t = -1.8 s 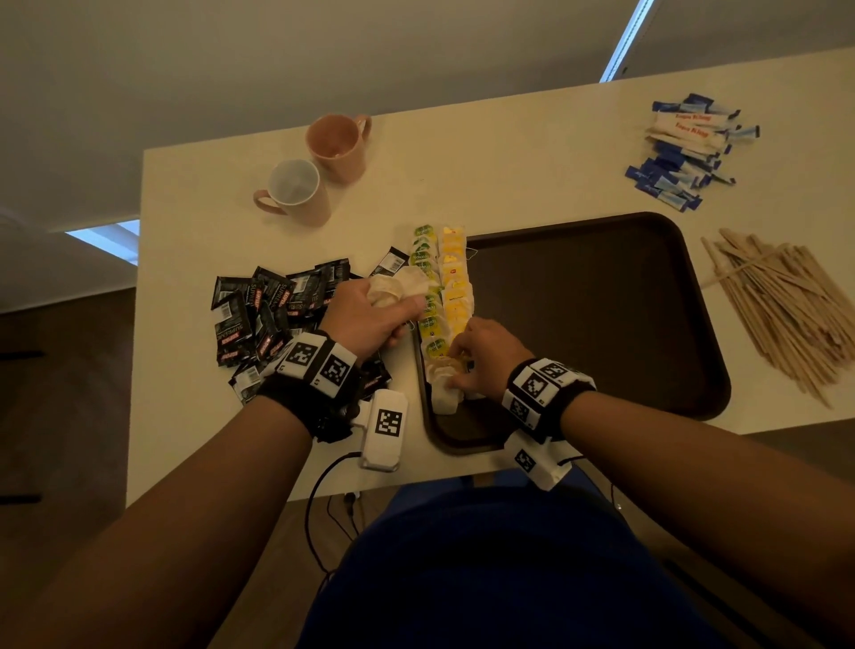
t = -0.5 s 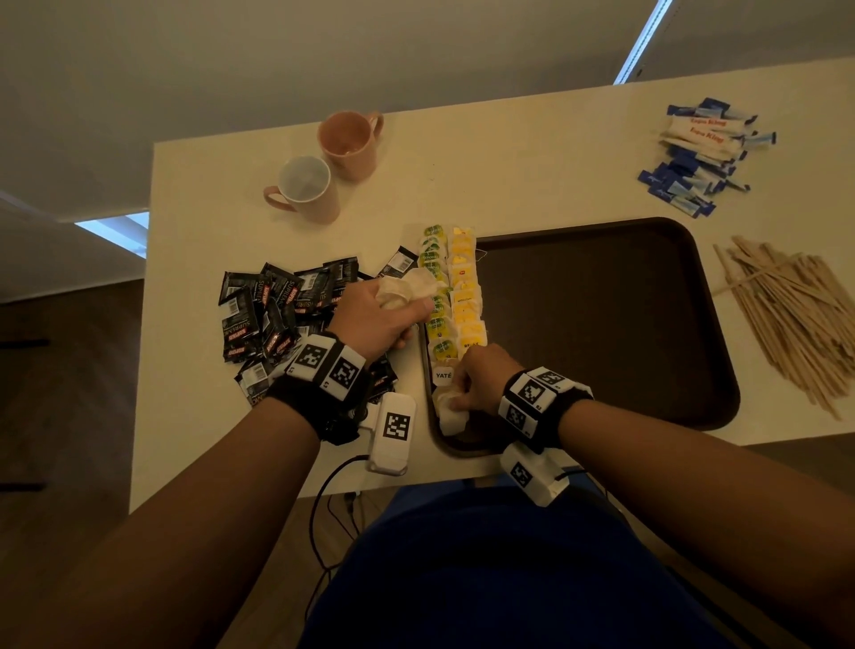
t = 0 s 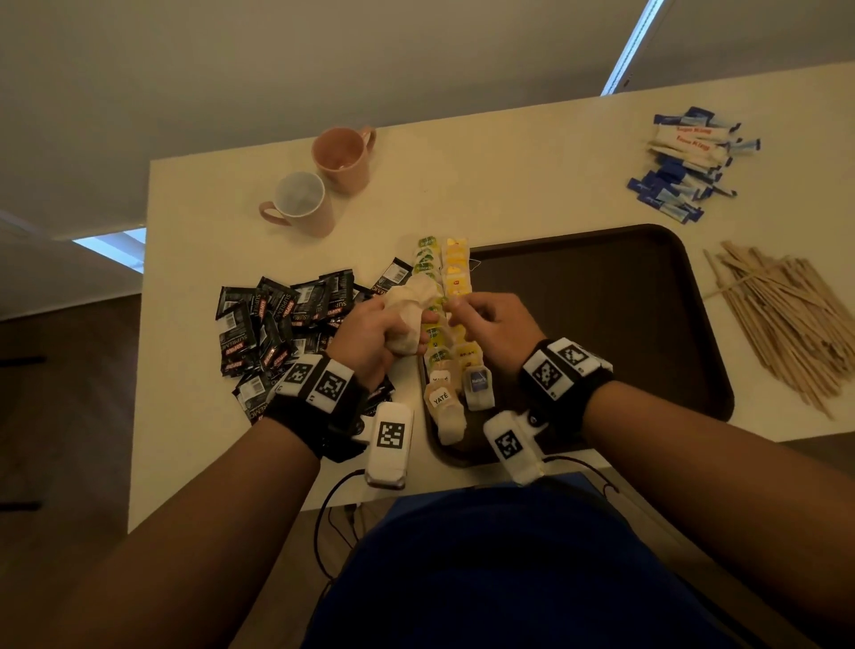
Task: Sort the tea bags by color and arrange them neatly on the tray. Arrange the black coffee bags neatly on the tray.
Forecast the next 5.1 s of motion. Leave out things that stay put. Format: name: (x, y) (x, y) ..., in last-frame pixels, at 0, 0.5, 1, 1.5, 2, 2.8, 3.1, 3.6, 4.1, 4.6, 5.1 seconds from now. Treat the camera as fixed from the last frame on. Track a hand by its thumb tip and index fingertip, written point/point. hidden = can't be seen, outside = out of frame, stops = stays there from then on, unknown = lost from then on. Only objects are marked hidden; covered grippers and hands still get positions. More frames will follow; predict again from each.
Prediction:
white tea bag: (409, 310) (442, 321) (486, 422) (472, 417) stops
left hand: (401, 330)/(421, 304) (435, 338)/(439, 307) (431, 357)/(435, 353) (434, 385)/(430, 387) (436, 378)/(441, 367) (422, 345)/(426, 343) (400, 336)/(407, 331) (297, 312)/(297, 306) (315, 359)/(292, 284) (319, 364)/(309, 294) (326, 351)/(298, 299)
right hand: (448, 300)/(443, 316) (442, 314)/(442, 309) (477, 410)/(480, 404) (481, 400)/(485, 404) (489, 410)/(494, 414) (491, 337)/(484, 329) (479, 317)/(474, 304) (432, 300)/(432, 306) (324, 269)/(344, 248) (304, 295)/(339, 273) (301, 307)/(330, 295)

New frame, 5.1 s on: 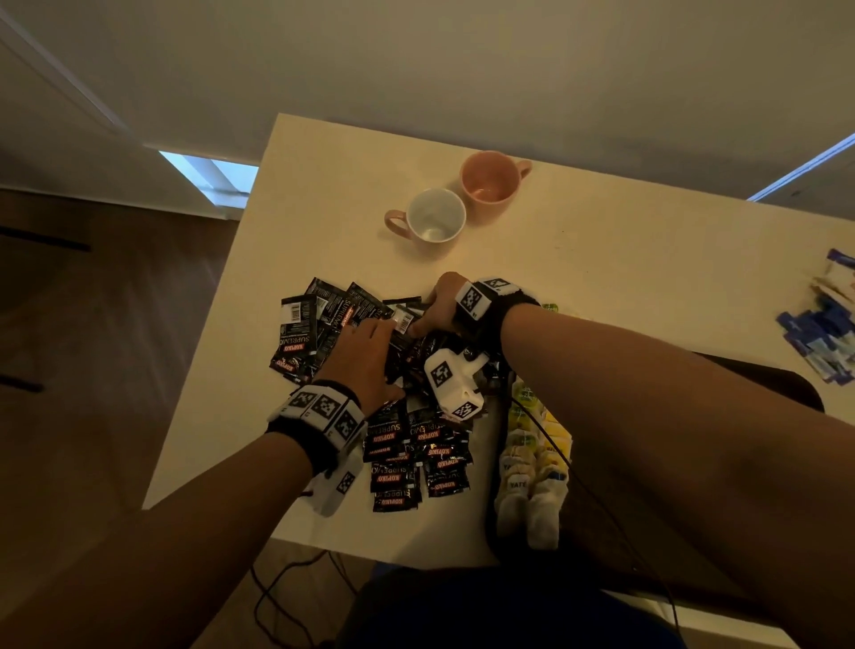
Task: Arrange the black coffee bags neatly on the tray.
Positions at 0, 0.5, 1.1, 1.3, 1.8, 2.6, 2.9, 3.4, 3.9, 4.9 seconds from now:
stack of black coffee bags: (412, 335) (448, 304) (561, 337) (650, 330) outside outside outside outside outside outside
left hand: (405, 391)/(391, 321) (418, 388)/(382, 309) (596, 319)/(580, 321) (691, 314)/(665, 304) outside outside outside outside outside outside
right hand: (397, 337)/(425, 327) (453, 304)/(471, 310) (571, 333)/(573, 323) (671, 329)/(658, 307) outside outside outside outside outside outside

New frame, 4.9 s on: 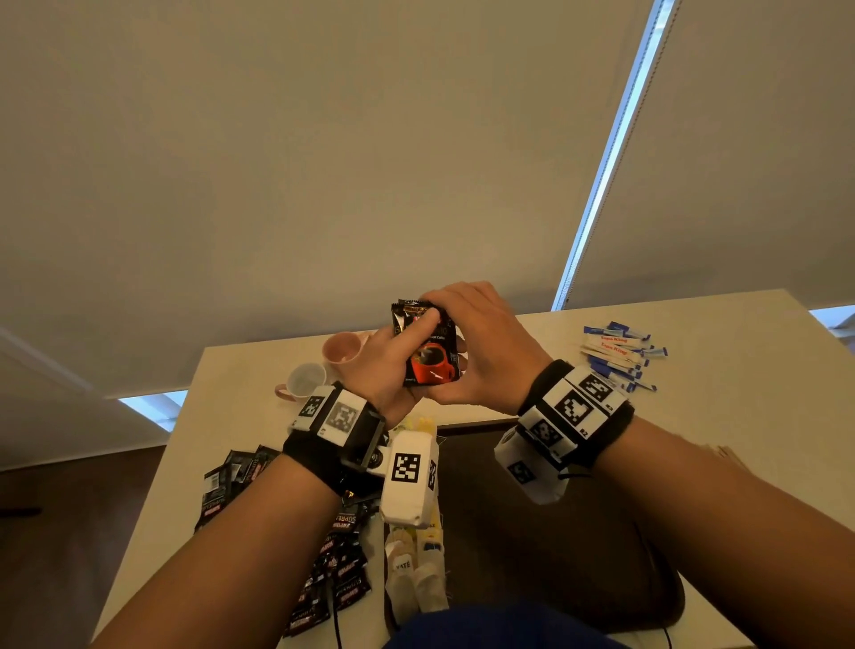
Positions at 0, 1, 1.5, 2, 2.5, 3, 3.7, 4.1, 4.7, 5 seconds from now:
stack of black coffee bags: (426, 343) (400, 417) (405, 427) (404, 433) (411, 428) (409, 433) (395, 440) (395, 442) (402, 441) (405, 432)
black coffee bag: hidden (466, 421) (452, 424) (449, 423) (445, 400) stops
left hand: (434, 310)/(449, 313) (411, 419)/(413, 412) (416, 431)/(415, 422) (413, 434)/(412, 426) (428, 422)/(415, 419) (428, 433)/(420, 430) (402, 449)/(405, 429) (404, 450)/(405, 431) (411, 448)/(406, 433) (424, 436)/(413, 429)
right hand: (416, 390)/(420, 301) (474, 421)/(476, 419) (459, 421)/(467, 424) (457, 420)/(465, 423) (444, 407)/(449, 419) (444, 430)/(452, 429) (454, 430)/(465, 433) (452, 434)/(469, 446) (462, 423)/(472, 439) (434, 416)/(437, 422)

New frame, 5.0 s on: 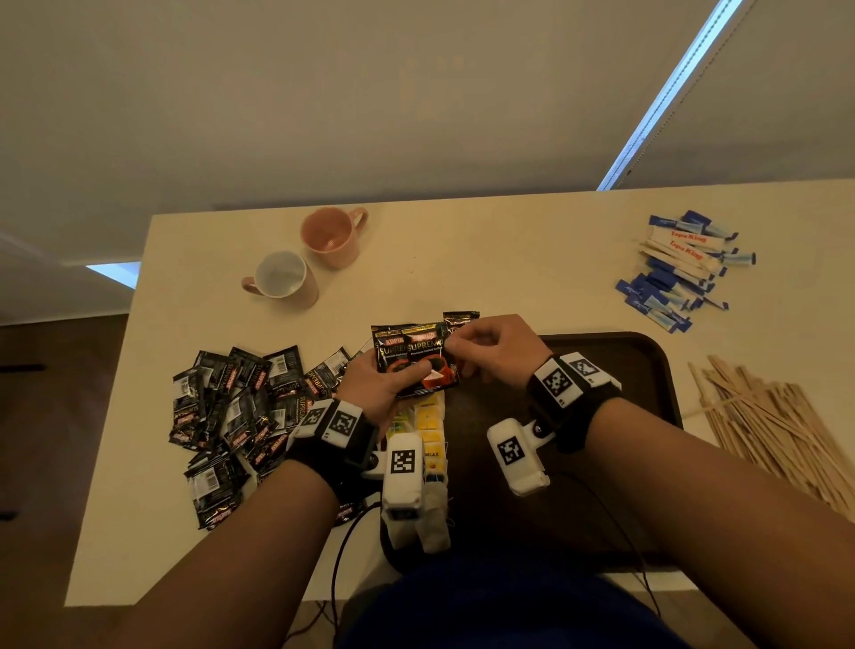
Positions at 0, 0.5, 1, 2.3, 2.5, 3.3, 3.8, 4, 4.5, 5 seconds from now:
black coffee bag: (434, 353) (468, 349) (471, 361) hidden hidden hidden hidden hidden hidden hidden
black coffee bag: hidden hidden hidden (427, 359) (434, 362) (468, 363) (462, 364) (461, 367) (459, 382) (459, 382)
black coffee bag: hidden hidden hidden hidden hidden hidden hidden hidden (422, 353) (484, 375)
left hand: (432, 366)/(417, 350) (408, 372)/(411, 354) (409, 374)/(405, 354) (438, 365)/(416, 354) (440, 376)/(420, 359) (399, 370)/(405, 359) (400, 372)/(405, 361) (399, 380)/(404, 360) (418, 375)/(412, 355) (416, 378)/(410, 366)
right hand: (447, 341)/(449, 347) (482, 356)/(486, 351) (484, 364)/(488, 360) (438, 342)/(443, 351) (443, 363)/(446, 355) (482, 363)/(486, 365) (473, 361)/(481, 370) (476, 362)/(483, 369) (444, 356)/(447, 356) (492, 378)/(496, 380)

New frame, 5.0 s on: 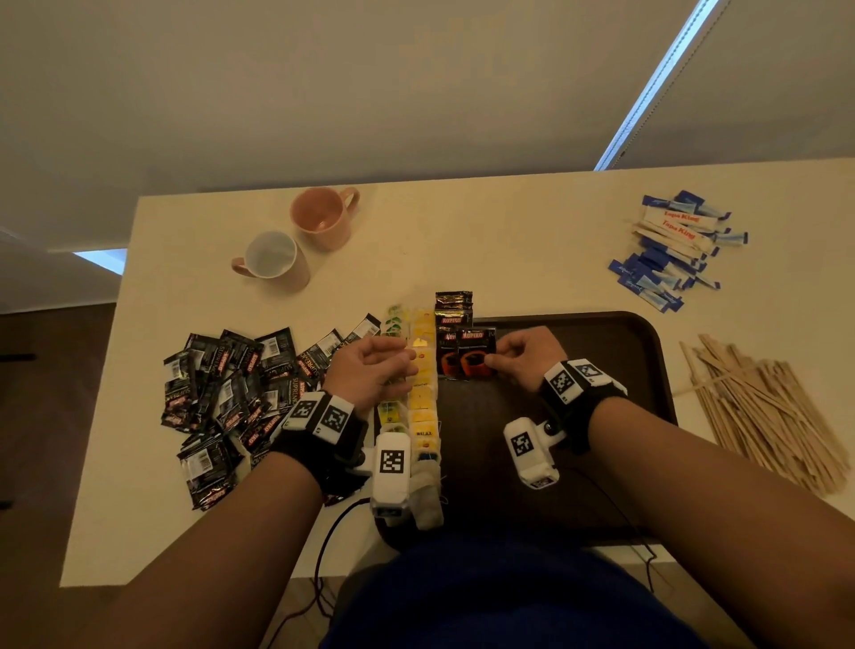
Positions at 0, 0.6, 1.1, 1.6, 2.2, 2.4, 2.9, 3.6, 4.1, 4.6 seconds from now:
black coffee bag: (477, 353) (454, 355) (452, 357) (452, 357) (452, 357) (452, 357) (452, 357) hidden hidden hidden
bunch of black coffee bags: hidden hidden (362, 348) (362, 348) (365, 348) (366, 345) (352, 348) (363, 323) (403, 352) (407, 352)
left hand: (408, 356)/(403, 346) (394, 364)/(393, 354) (357, 366)/(355, 356) (361, 416)/(347, 319) (363, 403)/(371, 327) (357, 380)/(370, 329) (341, 343)/(352, 327) (359, 330)/(362, 318) (397, 353)/(402, 342) (402, 360)/(406, 346)
right hand: (485, 357)/(489, 359) (462, 364)/(474, 361) (489, 371)/(491, 375) (404, 401)/(417, 409) (395, 414)/(404, 424) (397, 413)/(407, 423) (401, 406)/(413, 419) (419, 362)/(426, 371) (427, 363)/(436, 357) (435, 366)/(452, 338)

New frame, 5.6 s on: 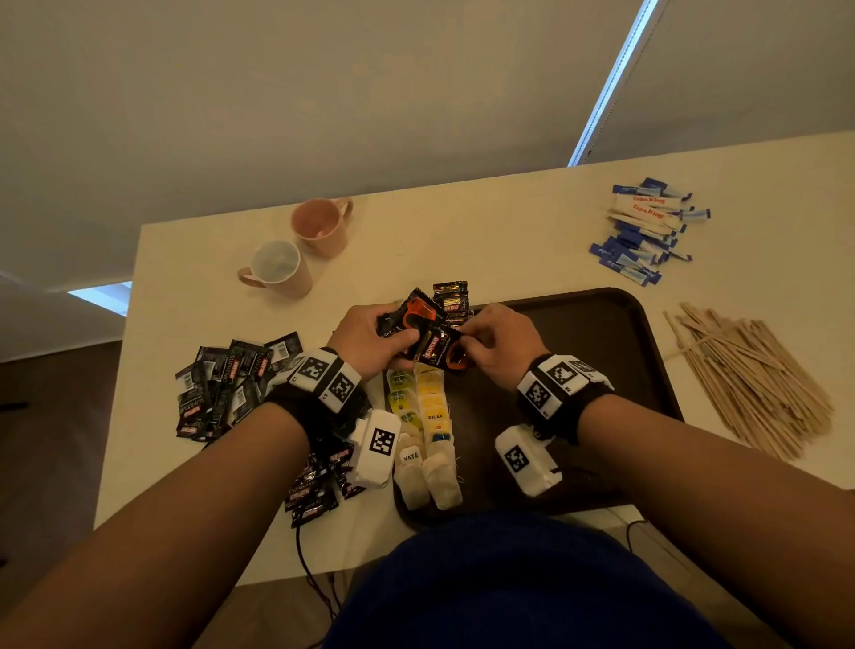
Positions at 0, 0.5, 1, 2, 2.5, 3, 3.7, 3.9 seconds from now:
bunch of black coffee bags: (413, 316) (401, 328) (398, 337) (412, 358) (390, 345) (394, 361) (394, 367) (400, 370)
black coffee bag: (445, 348) (466, 350) (458, 350) (457, 360) (457, 366) hidden hidden hidden
black coffee bag: hidden hidden hidden (440, 356) (467, 340) (463, 363) stops
left hand: (416, 334)/(421, 323) (405, 341)/(409, 331) (402, 351)/(405, 339) (411, 344)/(416, 346) (383, 353)/(389, 342) (385, 373)/(386, 356) (385, 379)/(385, 363) (389, 381)/(389, 362)
right hand: (463, 336)/(454, 333) (482, 358)/(485, 359) (468, 359)/(476, 358) (437, 350)/(432, 329) (490, 338)/(485, 327) (479, 363)/(482, 362) (470, 365)/(477, 371) (471, 366)/(478, 373)

